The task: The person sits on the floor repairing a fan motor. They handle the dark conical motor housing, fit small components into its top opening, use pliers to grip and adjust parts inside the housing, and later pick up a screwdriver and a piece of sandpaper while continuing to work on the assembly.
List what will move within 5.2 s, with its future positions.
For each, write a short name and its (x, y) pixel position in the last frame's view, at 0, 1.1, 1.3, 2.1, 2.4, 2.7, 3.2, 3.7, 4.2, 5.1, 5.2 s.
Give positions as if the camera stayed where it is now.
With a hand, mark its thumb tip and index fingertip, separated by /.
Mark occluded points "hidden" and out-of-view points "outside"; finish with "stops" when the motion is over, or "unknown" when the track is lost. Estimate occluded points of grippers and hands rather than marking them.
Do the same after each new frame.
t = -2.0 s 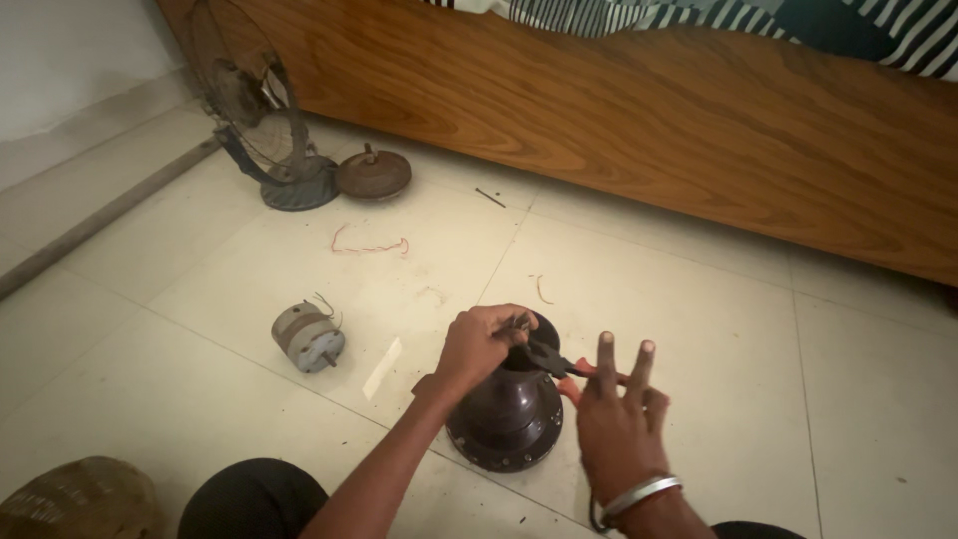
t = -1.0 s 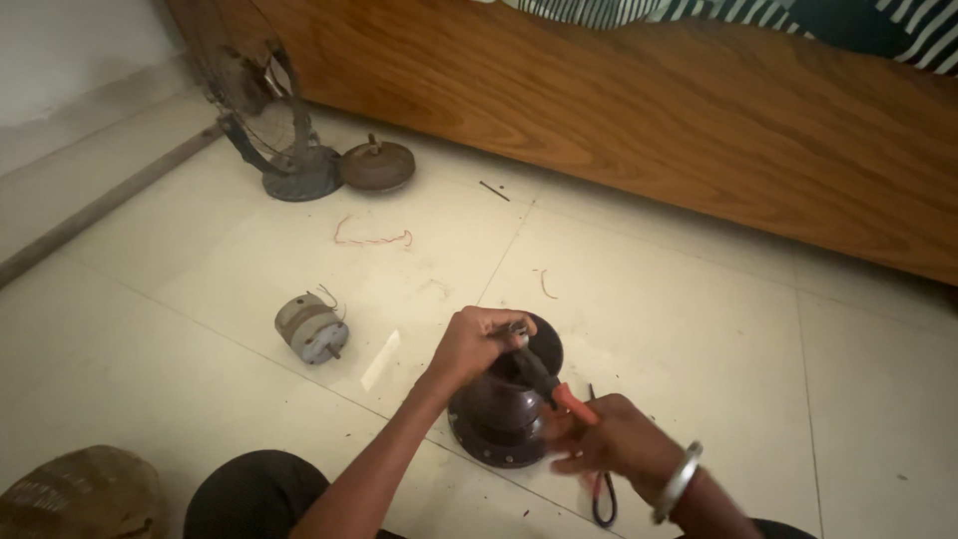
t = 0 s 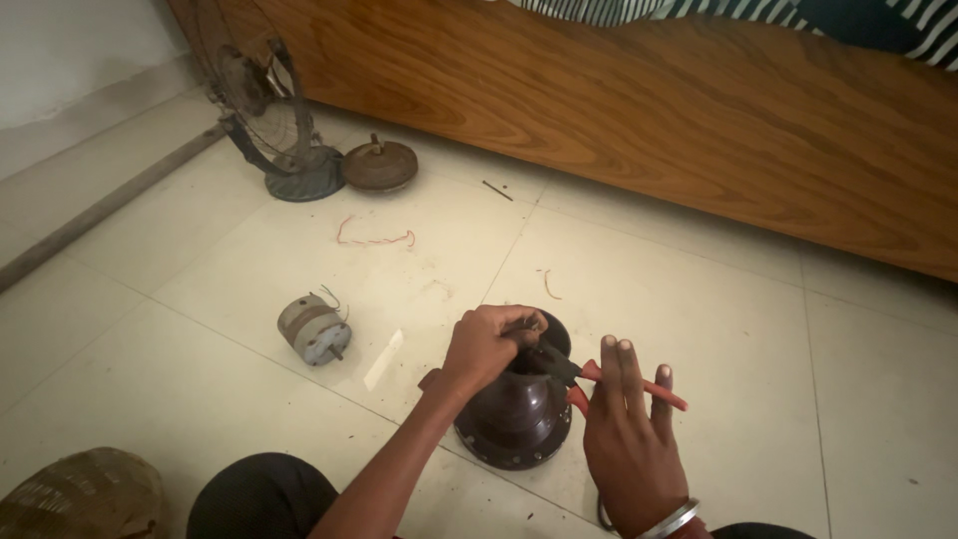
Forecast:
red-handled pliers: (575, 374) (552, 397) (582, 378) (562, 376) (563, 378) (562, 382) (559, 412) (589, 365) (579, 379) (565, 399) (566, 406)
right hand: (591, 406)/(607, 371) (578, 449)/(556, 422) (612, 438)/(598, 374) (574, 404)/(600, 406) (568, 408)/(590, 411) (571, 417)/(580, 412) (581, 477)/(560, 461) (607, 412)/(613, 370) (619, 429)/(609, 385) (596, 436)/(576, 431) (596, 455)/(568, 451)

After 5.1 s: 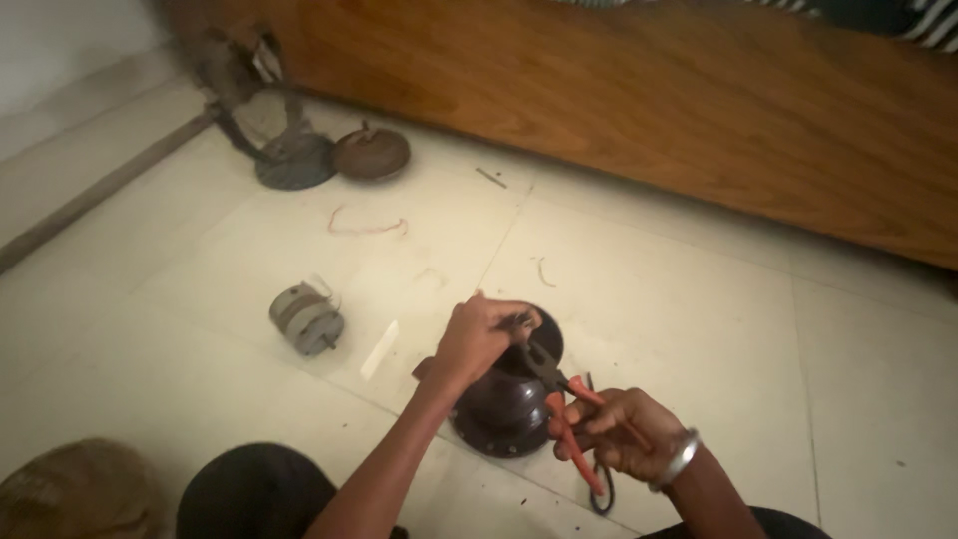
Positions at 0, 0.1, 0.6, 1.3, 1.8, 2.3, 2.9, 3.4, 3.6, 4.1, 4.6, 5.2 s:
red-handled pliers: (558, 386) (560, 393) (575, 372) (563, 370) (561, 394) (588, 374) (573, 373) (568, 373) (560, 387) (572, 383) (577, 365) (567, 364)
right hand: (590, 422)/(570, 418) (590, 441)/(562, 437) (604, 420)/(589, 370) (573, 403)/(590, 392) (590, 455)/(592, 440) (590, 400)/(614, 383) (582, 408)/(592, 386) (569, 388)/(588, 389) (581, 443)/(563, 435) (579, 425)/(564, 410) (608, 409)/(595, 364) (595, 397)/(594, 372)

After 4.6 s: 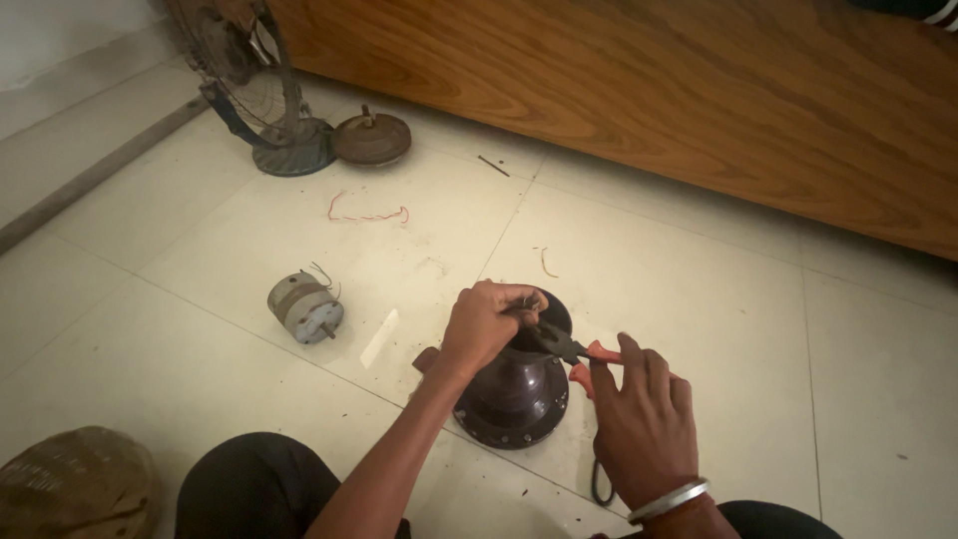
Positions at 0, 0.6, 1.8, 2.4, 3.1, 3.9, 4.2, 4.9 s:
red-handled pliers: (579, 356) (569, 355) (593, 385) (582, 360) (576, 371) (588, 361) (576, 357) (576, 365)
right hand: (610, 400)/(598, 355) (597, 389)/(597, 363) (609, 426)/(606, 378) (596, 399)/(612, 342) (592, 388)/(569, 404) (597, 395)/(610, 343) (602, 407)/(598, 342) (579, 389)/(591, 364)

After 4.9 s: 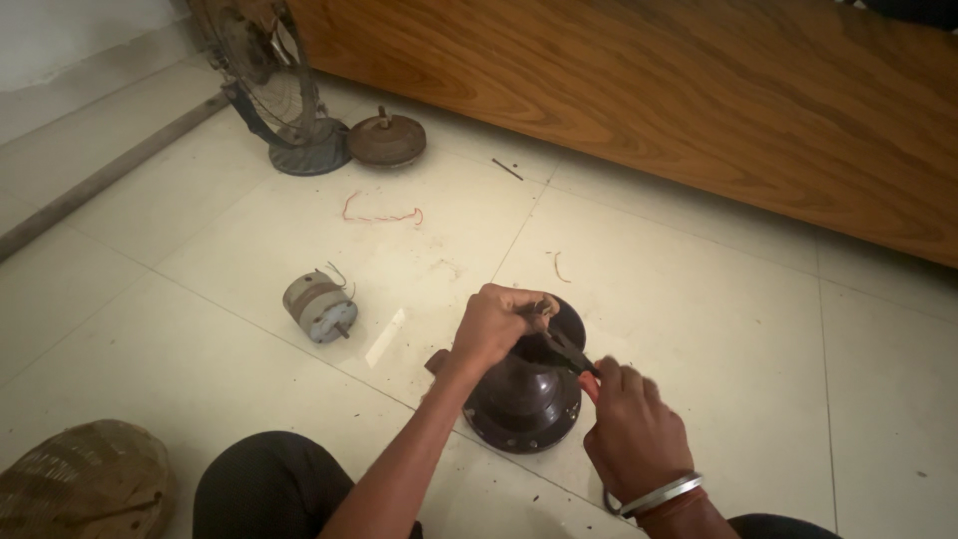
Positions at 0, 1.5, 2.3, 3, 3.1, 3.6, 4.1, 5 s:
red-handled pliers: (587, 371) (588, 366) (591, 370) (640, 414) (662, 407) (693, 386) (671, 390) (668, 395)
left hand: (542, 322)/(551, 310) (534, 326)/(546, 312) (547, 328)/(558, 313) (534, 329)/(550, 307) (537, 332)/(558, 306) (546, 340)/(560, 317) (543, 351)/(543, 328) (439, 367)/(432, 360)
right hand: (590, 396)/(602, 370) (607, 434)/(603, 357) (599, 396)/(603, 407) (653, 454)/(634, 443) (662, 417)/(651, 431) (694, 399)/(705, 409) (664, 435)/(676, 392) (616, 404)/(616, 396)

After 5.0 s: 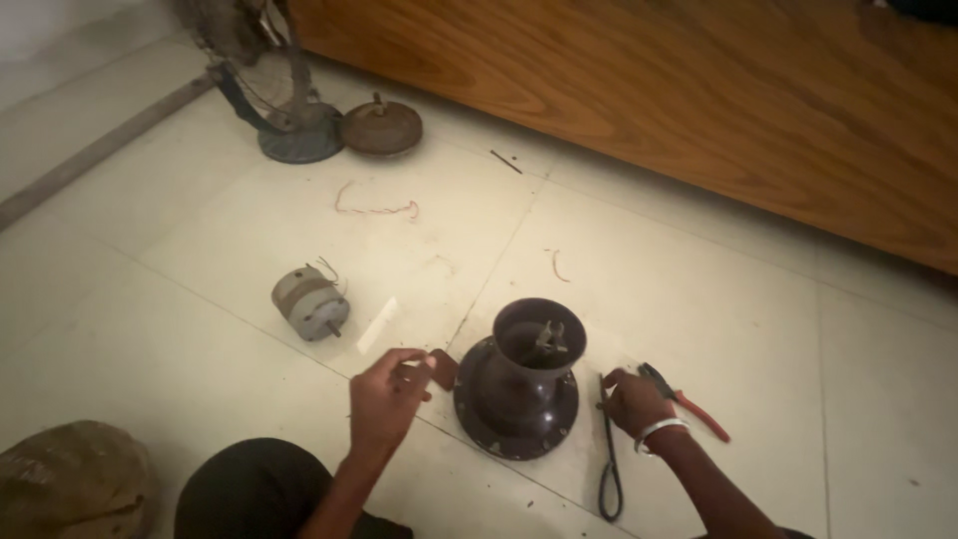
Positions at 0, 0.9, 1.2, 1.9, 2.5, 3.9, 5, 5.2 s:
small metal bolt: hidden (448, 409) (495, 459) (478, 484) (519, 349) (529, 346) (521, 350) (520, 348)
left hand: (433, 363)/(425, 356) (461, 420)/(465, 419) (512, 476)/(515, 461) (474, 470)/(483, 468) (512, 342)/(510, 328) (521, 344)/(523, 327) (507, 351)/(512, 336) (505, 348)/(507, 334)
right hand: (608, 399)/(609, 392) (575, 398)/(575, 392) (491, 431)/(485, 424) (465, 446)/(458, 440) (546, 362)/(543, 341) (544, 354)/(543, 335) stops

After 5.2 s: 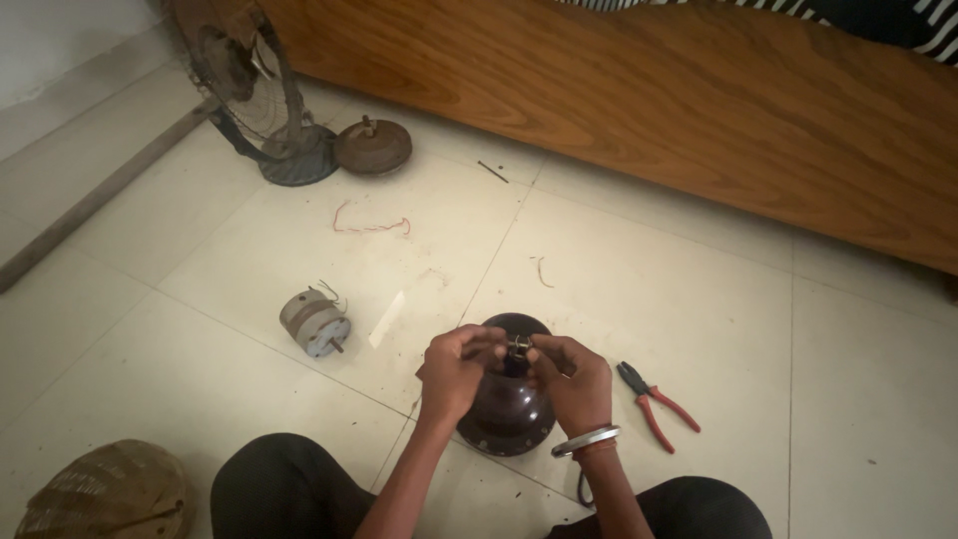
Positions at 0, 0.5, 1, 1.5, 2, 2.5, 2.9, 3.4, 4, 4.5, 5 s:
left hand: (500, 349)/(501, 335) (503, 353)/(508, 339) (485, 358)/(507, 339) (486, 364)/(510, 344) (489, 364)/(515, 343) (499, 359)/(519, 341) (490, 360)/(515, 337) (506, 355)/(518, 338) (504, 355)/(518, 339) (511, 356)/(517, 342) (511, 362)/(519, 345)
right hand: (533, 353)/(534, 339) (533, 355)/(532, 349) (533, 346)/(529, 370) (537, 345)/(533, 358) (541, 352)/(543, 358) (552, 346)/(546, 361) (546, 345)/(542, 362) (552, 349)/(542, 369) (549, 364)/(542, 350) (555, 378)/(554, 346) (550, 388)/(554, 350)

